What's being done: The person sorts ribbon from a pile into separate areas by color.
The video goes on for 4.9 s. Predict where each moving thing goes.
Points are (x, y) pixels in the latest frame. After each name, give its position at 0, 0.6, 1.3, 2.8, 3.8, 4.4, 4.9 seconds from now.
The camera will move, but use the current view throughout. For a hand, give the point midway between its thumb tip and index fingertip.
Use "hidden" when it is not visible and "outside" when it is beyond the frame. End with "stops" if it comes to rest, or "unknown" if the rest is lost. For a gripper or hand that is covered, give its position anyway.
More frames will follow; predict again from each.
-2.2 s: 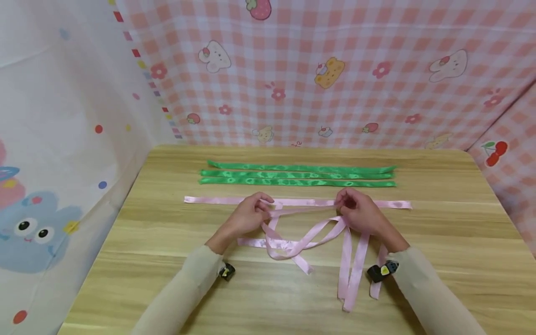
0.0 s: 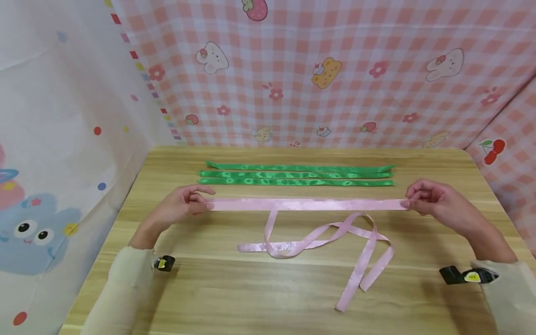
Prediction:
pink satin ribbon: (322, 228) (322, 228) (322, 228) (322, 228) (318, 234) (324, 235) (319, 212)
left hand: (215, 198) (198, 198) (192, 195) (195, 197) (288, 248) (282, 250) (263, 217)
right hand: (397, 199) (410, 205) (407, 199) (403, 201) (322, 225) (332, 222) (333, 200)

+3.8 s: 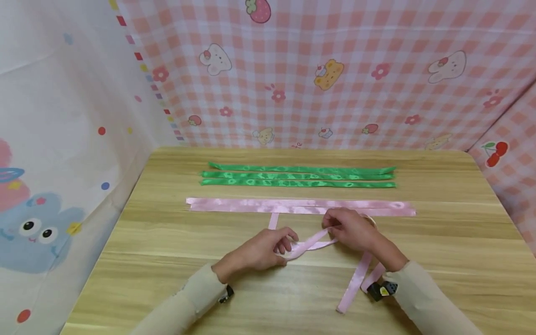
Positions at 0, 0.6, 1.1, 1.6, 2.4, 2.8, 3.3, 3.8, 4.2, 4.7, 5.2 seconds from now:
pink satin ribbon: (320, 234) (326, 236) (321, 213) (320, 211) (316, 217) (314, 212) (316, 213) (319, 213) (318, 212) (313, 211) (306, 215)
left hand: (290, 248) (283, 251) (265, 217) (248, 210) (283, 211) (251, 206) (219, 207) (209, 207) (201, 204) (191, 200) (193, 206)
right hand: (323, 226) (334, 223) (335, 201) (343, 196) (326, 209) (359, 203) (400, 205) (418, 205) (425, 205) (432, 206) (418, 211)

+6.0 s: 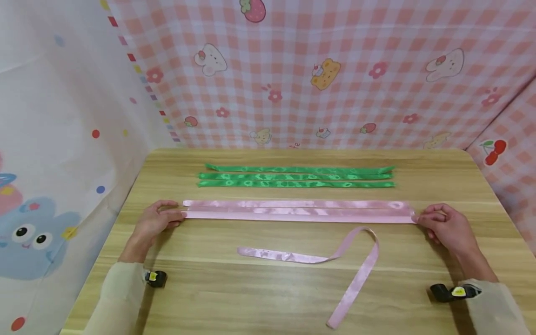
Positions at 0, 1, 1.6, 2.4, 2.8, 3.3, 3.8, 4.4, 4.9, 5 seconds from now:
pink satin ribbon: (345, 243) (345, 243) (345, 243) (343, 239) (336, 229) (330, 244) (307, 243) (310, 245) (305, 237) (305, 235)
left hand: (186, 207) (186, 204) (258, 217) (318, 252) (309, 240) (299, 225) (294, 229) (244, 234) (199, 226) (196, 224)
right hand: (411, 213) (417, 209) (387, 216) (360, 225) (361, 221) (338, 225) (310, 236) (344, 237) (385, 231) (392, 229)

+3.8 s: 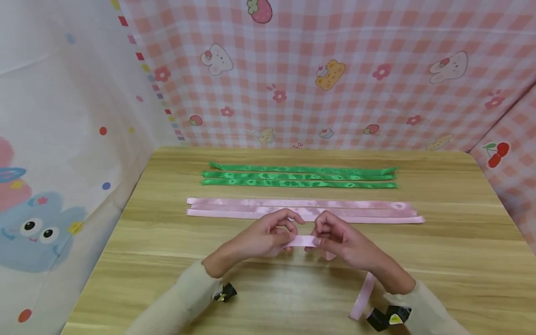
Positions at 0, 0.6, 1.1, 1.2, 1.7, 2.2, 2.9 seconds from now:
left hand: (297, 228) (247, 231) (203, 223) (200, 222) (190, 221) (187, 225) (185, 220)
right hand: (313, 234) (347, 235) (388, 230) (394, 229) (412, 230) stops

